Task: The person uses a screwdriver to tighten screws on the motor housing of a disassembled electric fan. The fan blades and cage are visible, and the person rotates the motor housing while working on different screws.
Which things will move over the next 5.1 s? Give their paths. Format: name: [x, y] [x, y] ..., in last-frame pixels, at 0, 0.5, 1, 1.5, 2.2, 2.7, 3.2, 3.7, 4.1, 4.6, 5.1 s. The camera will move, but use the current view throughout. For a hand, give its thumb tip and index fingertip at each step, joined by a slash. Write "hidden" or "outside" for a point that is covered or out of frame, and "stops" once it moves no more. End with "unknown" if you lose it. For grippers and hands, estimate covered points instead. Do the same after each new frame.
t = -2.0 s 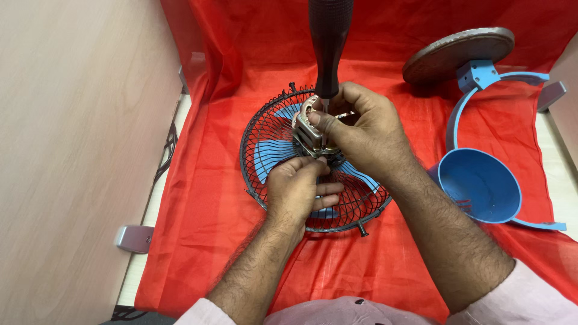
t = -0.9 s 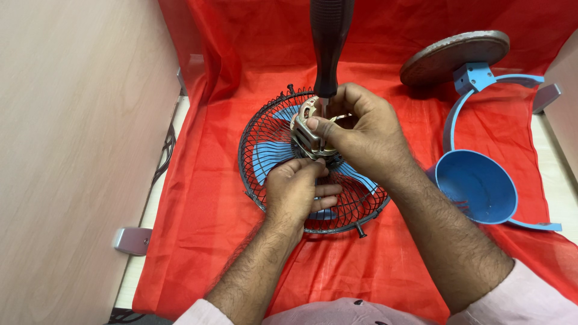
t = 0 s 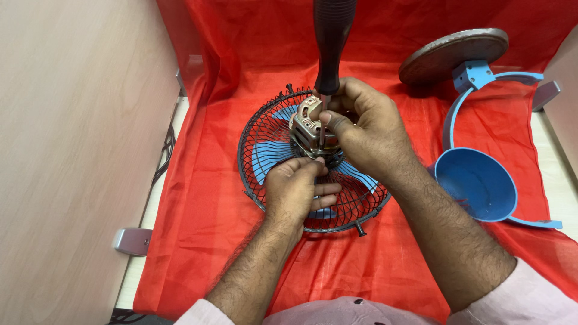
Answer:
black-handled screwdriver: [329, 75] [334, 75] [332, 76] [328, 76] [342, 68] [368, 50] [362, 65] [380, 66] [387, 65] [383, 63] [385, 61]
fan head with metal motor, black cage and blue blades: [315, 152] [315, 151] [315, 150] [315, 151] [316, 150] [319, 148] [318, 147] [319, 144] [320, 142] [324, 145] [328, 148]
left hand: [319, 160]/[326, 165] [320, 159]/[326, 165] [319, 159]/[326, 165] [318, 161]/[325, 166] [319, 161]/[326, 167] [322, 163]/[327, 165] [322, 158]/[315, 169] [312, 164]/[306, 159] [304, 142]/[282, 94] [321, 155]/[303, 105] [339, 160]/[292, 80]
right hand: [323, 113]/[317, 96] [321, 114]/[321, 105] [314, 117]/[321, 110] [319, 115]/[321, 109] [329, 106]/[325, 92] [349, 85]/[348, 72] [344, 101]/[343, 90] [359, 98]/[360, 86] [365, 97]/[367, 86] [362, 97]/[363, 84] [361, 95]/[366, 83]

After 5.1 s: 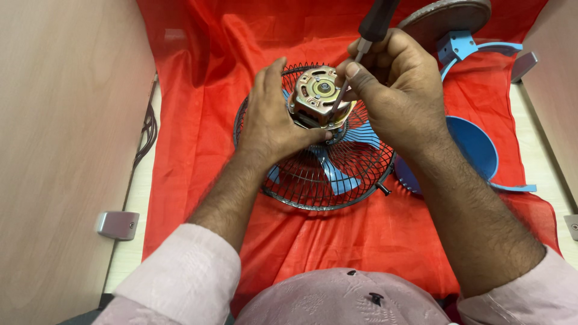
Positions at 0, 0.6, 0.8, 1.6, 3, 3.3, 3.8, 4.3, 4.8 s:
black-handled screwdriver: [374, 28] outside [409, 18] outside outside [382, 22] [353, 59] [340, 65] [333, 71]
fan head with metal motor, black cage and blue blades: [317, 125] [318, 112] [316, 92] [305, 134] [306, 126] [307, 131] stops
left hand: [329, 138]/[278, 55] [338, 107]/[306, 39] [340, 74]/[290, 18] [332, 131]/[287, 89] [322, 128]/[288, 65] [333, 136]/[281, 72] [318, 153]/[269, 100] [315, 149]/[268, 100] [312, 151]/[267, 101]
right hand: [350, 66]/[355, 53] [404, 28]/[411, 13] outside [404, 4]/outside [387, 27]/[395, 9] [352, 63]/[359, 49] [331, 94]/[333, 81] [322, 101]/[326, 91] [316, 108]/[316, 93]

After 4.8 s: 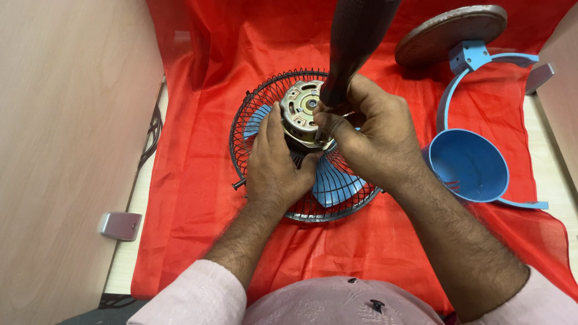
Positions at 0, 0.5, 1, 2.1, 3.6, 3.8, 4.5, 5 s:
black-handled screwdriver: [340, 79] [348, 81] [348, 81] [351, 83] [341, 75] [335, 75] [332, 76] [344, 77]
right hand: [321, 116]/[322, 100] [325, 114]/[330, 100] [326, 115]/[331, 100] [330, 114]/[335, 103] [327, 115]/[322, 79] [316, 114]/[325, 99] [317, 116]/[313, 102] [318, 117]/[320, 90]

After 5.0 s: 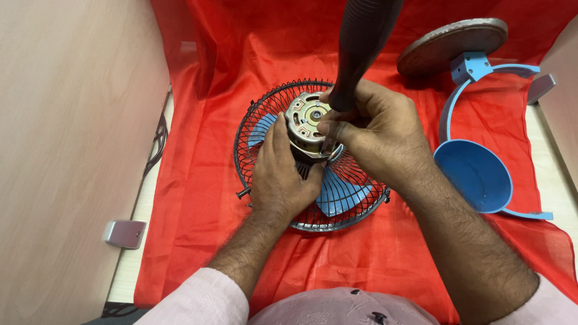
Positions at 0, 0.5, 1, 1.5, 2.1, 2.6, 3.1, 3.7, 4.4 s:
black-handled screwdriver: [347, 87] [336, 84] [344, 84] [362, 87] [351, 78] [332, 80] [345, 81] [339, 82] [328, 81]
fan head with metal motor, black cage and blue blades: [312, 146] [312, 148] [310, 147] [306, 144] [314, 142] [317, 146] [313, 143] [315, 142] [329, 147]
left hand: [318, 165]/[277, 114] [317, 167]/[278, 114] [317, 167]/[276, 114] [317, 163]/[275, 110] [314, 160]/[280, 106] [329, 163]/[281, 107] [310, 161]/[282, 106] [327, 163]/[282, 107] [312, 162]/[288, 107]
right hand: [321, 125]/[324, 99] [320, 124]/[329, 113] [319, 125]/[323, 115] [317, 127]/[326, 121] [317, 127]/[325, 111] [313, 130]/[320, 120] [324, 130]/[322, 115] [321, 129]/[319, 120] [322, 132]/[320, 124]

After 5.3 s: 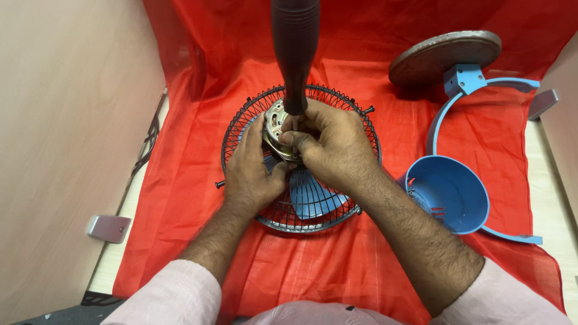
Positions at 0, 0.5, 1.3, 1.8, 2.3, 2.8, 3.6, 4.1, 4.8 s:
black-handled screwdriver: [295, 88] [301, 85] [310, 89] [304, 92] [308, 85] [320, 88] stops
right hand: [288, 138]/[286, 129] [292, 135]/[290, 127] [289, 131]/[297, 119] [291, 131]/[292, 119] [302, 124]/[301, 102] [299, 130]/[303, 111] [302, 127]/[302, 108] [288, 125]/[306, 115] [295, 129]/[308, 116]

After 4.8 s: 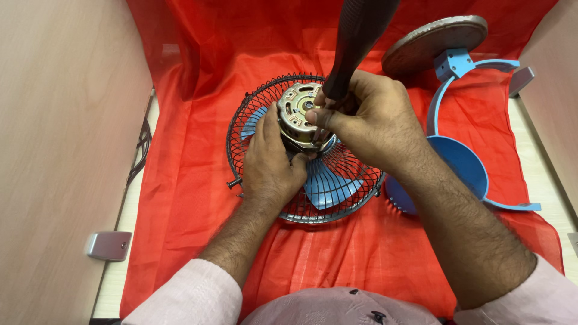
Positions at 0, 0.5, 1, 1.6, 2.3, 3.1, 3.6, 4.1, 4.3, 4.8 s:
black-handled screwdriver: [341, 75] [341, 73] [347, 74] [354, 78] [351, 78] [354, 86] [344, 85] [357, 77] [368, 75] [380, 71]
left hand: [305, 158]/[270, 104] [309, 156]/[269, 101] [304, 156]/[270, 101] [308, 156]/[268, 102] [308, 154]/[269, 100] [312, 154]/[270, 101] [309, 155]/[270, 100] [309, 154]/[270, 99] [311, 155]/[269, 99] [322, 160]/[270, 99]
right hand: [312, 118]/[324, 103] [312, 110]/[329, 97] [311, 107]/[328, 88] [317, 112]/[335, 83] [313, 108]/[330, 90] [317, 120]/[330, 91] [314, 114]/[325, 95] [327, 104]/[336, 83] [332, 100]/[345, 80] [345, 95]/[360, 76]

